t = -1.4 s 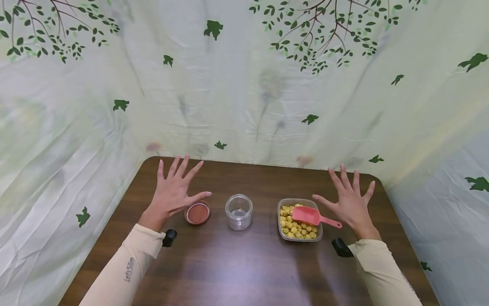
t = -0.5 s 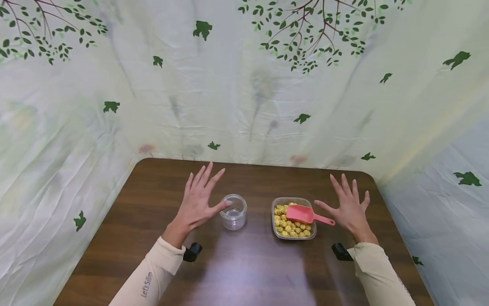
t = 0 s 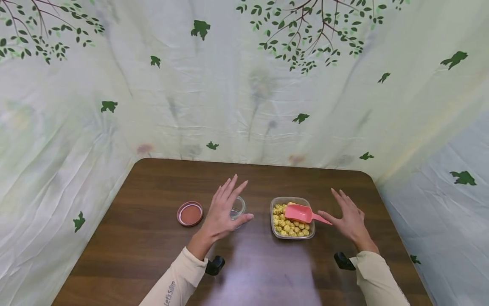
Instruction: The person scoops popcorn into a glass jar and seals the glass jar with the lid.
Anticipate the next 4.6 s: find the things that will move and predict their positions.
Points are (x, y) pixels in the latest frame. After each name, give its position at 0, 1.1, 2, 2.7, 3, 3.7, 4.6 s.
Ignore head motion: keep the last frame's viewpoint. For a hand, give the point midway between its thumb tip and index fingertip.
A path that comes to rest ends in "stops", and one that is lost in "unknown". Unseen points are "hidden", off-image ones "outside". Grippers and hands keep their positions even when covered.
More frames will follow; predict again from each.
pink plastic scoop: (304, 214) (304, 214) (304, 214) (307, 215) (308, 214) (309, 215) (315, 210)
left hand: (243, 198) (265, 214) (266, 217) (270, 220) (270, 219) stops
right hand: (319, 200) (319, 213) (319, 216) (320, 218) (322, 216) (324, 213) (328, 207)

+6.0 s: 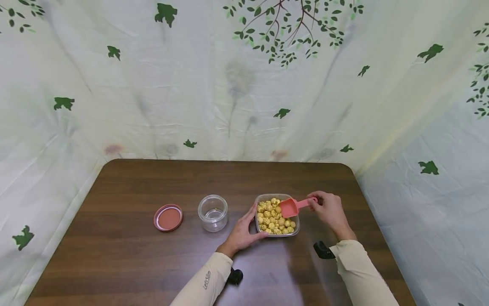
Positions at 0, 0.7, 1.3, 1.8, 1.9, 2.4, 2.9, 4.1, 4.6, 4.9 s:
pink plastic scoop: (294, 207) (294, 211) (292, 211) (291, 209) (290, 209) (288, 210) (288, 211) (285, 211) stops
right hand: (301, 199) (300, 202) (300, 205) (299, 204) (299, 205) (297, 207) (295, 207) (293, 208) stops

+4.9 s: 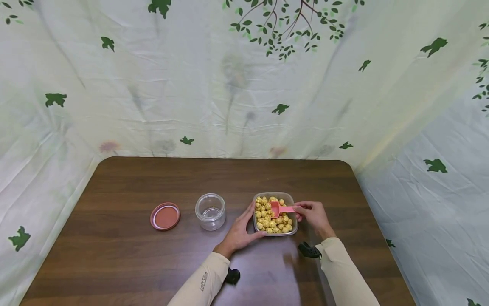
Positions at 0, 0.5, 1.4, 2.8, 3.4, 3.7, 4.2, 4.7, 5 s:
pink plastic scoop: (279, 209) (279, 209) (283, 208) (286, 208) (286, 205) (287, 201) (283, 195) (271, 191) (262, 189)
right hand: (287, 206) (288, 205) (293, 206) (299, 206) (299, 203) (300, 200) (297, 194) (285, 188) (276, 186)

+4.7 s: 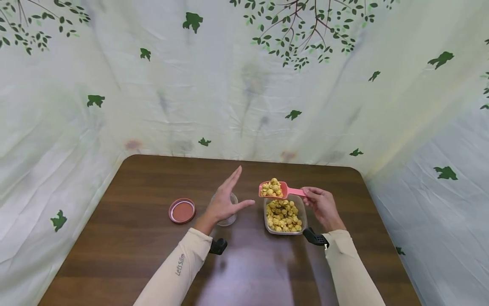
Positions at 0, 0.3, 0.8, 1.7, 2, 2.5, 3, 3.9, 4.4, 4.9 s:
pink plastic scoop: (283, 190) (275, 189) (264, 189) (252, 192) (249, 193) (247, 194) (243, 195) (239, 193) (239, 193) (248, 189)
left hand: (240, 183) (224, 181) (212, 191) (214, 205) stops
right hand: (296, 189) (288, 186) (278, 186) (265, 186) (263, 187) (260, 187) (256, 187) (248, 184) (249, 184) (261, 181)

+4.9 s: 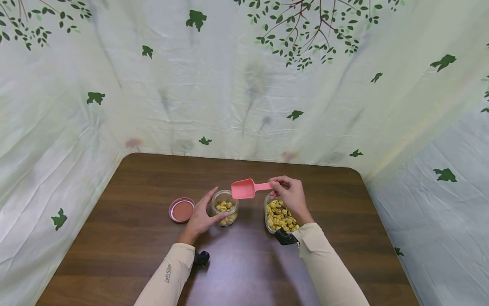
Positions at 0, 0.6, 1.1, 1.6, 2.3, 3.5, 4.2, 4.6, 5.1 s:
pink plastic scoop: (249, 189) (268, 185) (283, 188) (290, 198) (301, 204) (311, 210) (312, 211) (312, 213) (304, 215)
left hand: (216, 201) (220, 194) (230, 195) (246, 198) (259, 208) (265, 215) (266, 215) unknown
right hand: (263, 181) (284, 180) (299, 186) (305, 195) (317, 201) (323, 203) (322, 204) (319, 204) (311, 208)

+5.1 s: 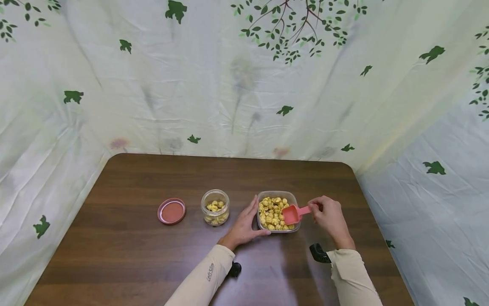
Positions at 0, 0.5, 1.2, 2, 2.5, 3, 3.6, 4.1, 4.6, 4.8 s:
pink plastic scoop: (296, 213) (293, 216) (290, 216) stops
right hand: (302, 205) (301, 208) (299, 211) (294, 213) (293, 213) (293, 213) (293, 212) stops

